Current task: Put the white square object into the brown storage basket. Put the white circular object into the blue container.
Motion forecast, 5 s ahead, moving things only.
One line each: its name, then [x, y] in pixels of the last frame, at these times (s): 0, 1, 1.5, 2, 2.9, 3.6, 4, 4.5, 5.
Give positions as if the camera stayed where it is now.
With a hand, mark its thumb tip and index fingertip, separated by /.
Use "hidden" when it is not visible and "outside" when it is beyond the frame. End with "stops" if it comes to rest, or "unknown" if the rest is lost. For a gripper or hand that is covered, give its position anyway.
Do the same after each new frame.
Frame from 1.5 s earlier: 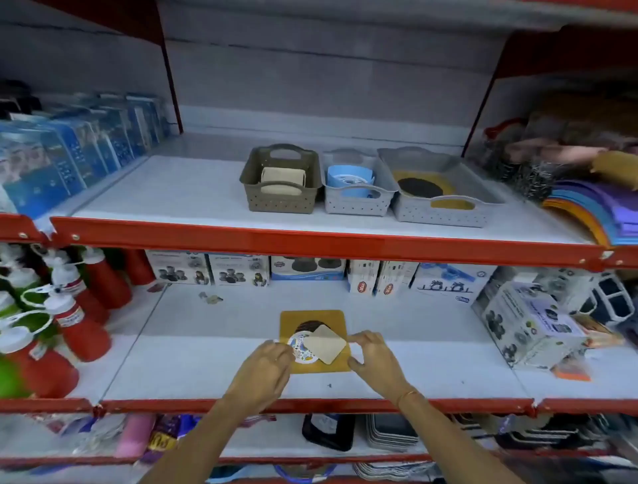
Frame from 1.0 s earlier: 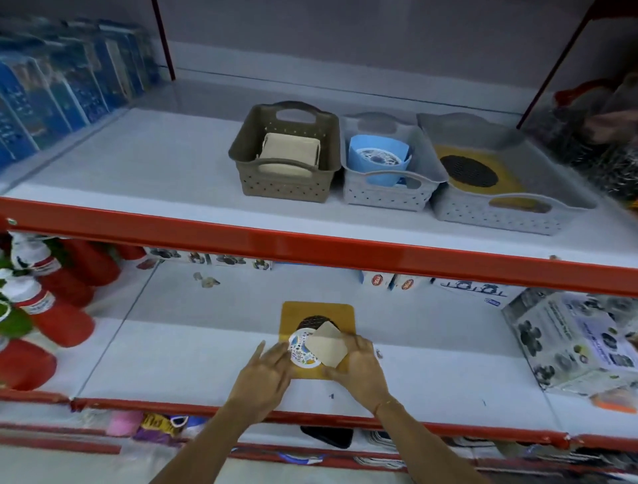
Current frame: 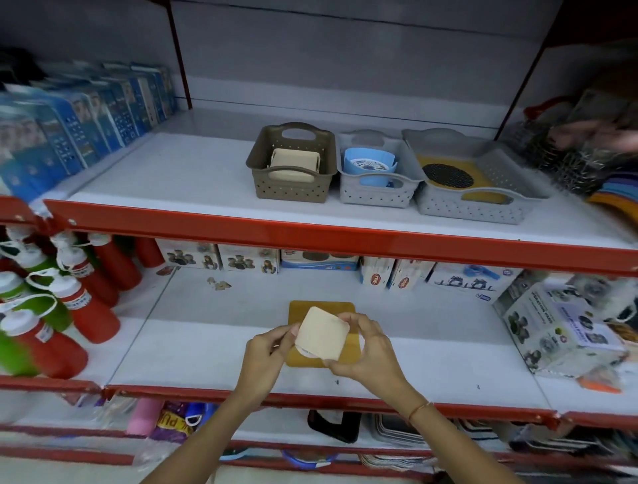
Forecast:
cream-white square coaster: [322, 333] [328, 143] [293, 160] stops
white round patterned disc: [310, 338] [310, 338] [310, 338] [310, 338] [313, 338] [329, 340] [347, 328] [373, 197] [386, 149]
left hand: [295, 329]/[303, 323] [272, 167]/[263, 142] [273, 167]/[257, 149] [274, 186]/[275, 153] [298, 358]/[289, 327] [303, 353]/[295, 323] [305, 331]/[305, 304] [313, 210]/[317, 184] [344, 174]/[347, 165]
right hand: [326, 365]/[338, 318] [337, 169]/[348, 121] [304, 171]/[297, 152] [324, 154]/[316, 142] [312, 351]/[322, 316] [321, 360]/[336, 319] [339, 363]/[352, 305] [359, 232]/[384, 167] [373, 162]/[388, 139]

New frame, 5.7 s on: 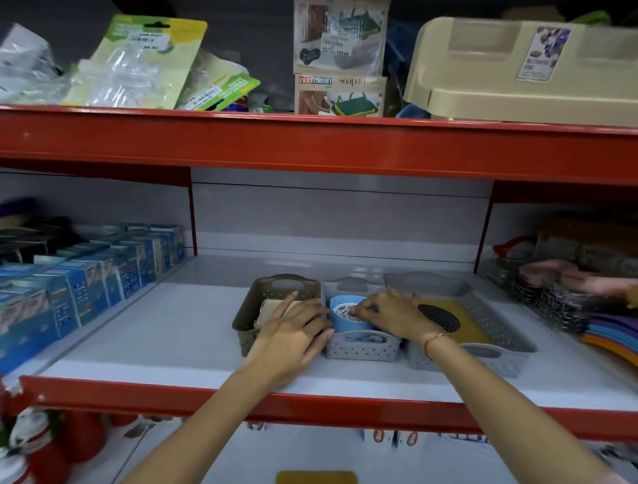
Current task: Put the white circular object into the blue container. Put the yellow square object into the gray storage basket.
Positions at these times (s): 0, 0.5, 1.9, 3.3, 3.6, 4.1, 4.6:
yellow square mat with black mesh circle: [316, 478] [316, 478] outside [442, 328] [457, 289] [429, 300] [420, 316]
left hand: [326, 332]/[326, 327] [319, 374]/[334, 353] outside [429, 405]/[395, 326] [447, 310]/[445, 278] [422, 299]/[439, 291] [417, 320]/[415, 325]
right hand: [352, 307]/[354, 317] [363, 335]/[354, 330] outside [523, 424]/[505, 369] [532, 325]/[509, 303] [488, 307]/[473, 293] [471, 340]/[458, 322]

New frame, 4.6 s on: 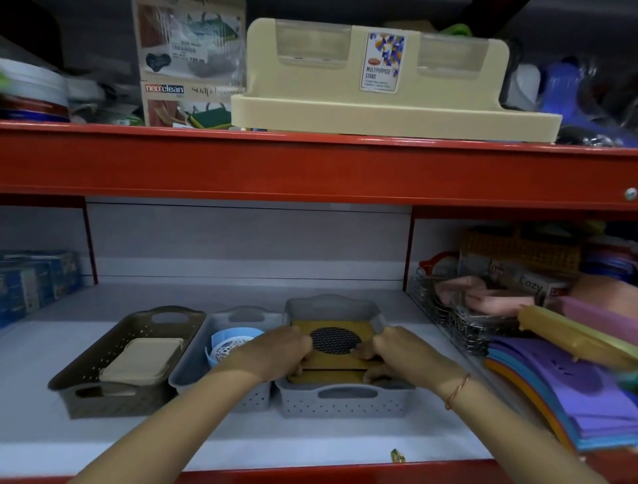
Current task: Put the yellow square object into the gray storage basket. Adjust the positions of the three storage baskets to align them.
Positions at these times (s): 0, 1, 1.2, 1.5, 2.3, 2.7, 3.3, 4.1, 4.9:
yellow square mat with black mesh circle: [334, 343] [351, 344] stops
brown storage basket: [132, 365] [132, 365] [132, 365] [132, 365] [132, 365] [132, 365] [132, 365] [98, 396] [100, 396]
small light gray storage basket: [231, 359] [231, 359] [231, 359] [231, 359] [231, 359] [231, 359] [218, 369] [208, 410] [208, 410]
large gray storage basket: [341, 364] [341, 364] [341, 364] [341, 364] [341, 364] [341, 364] [341, 364] [341, 364] [347, 386]
left hand: [300, 356]/[301, 361] [231, 271]/[227, 293] [239, 274]/[235, 302] [237, 274]/[228, 301] [136, 282]/[138, 327] [146, 293]/[150, 310] [135, 397]/[152, 393] [113, 447]/[141, 402] [116, 444]/[135, 441]
right hand: [359, 376]/[353, 353] [248, 296]/[253, 300] [243, 303]/[242, 315] [242, 301]/[250, 313] [142, 307]/[122, 329] [145, 303]/[156, 314] [177, 399]/[174, 392] [209, 384]/[212, 383] [291, 439]/[280, 423]

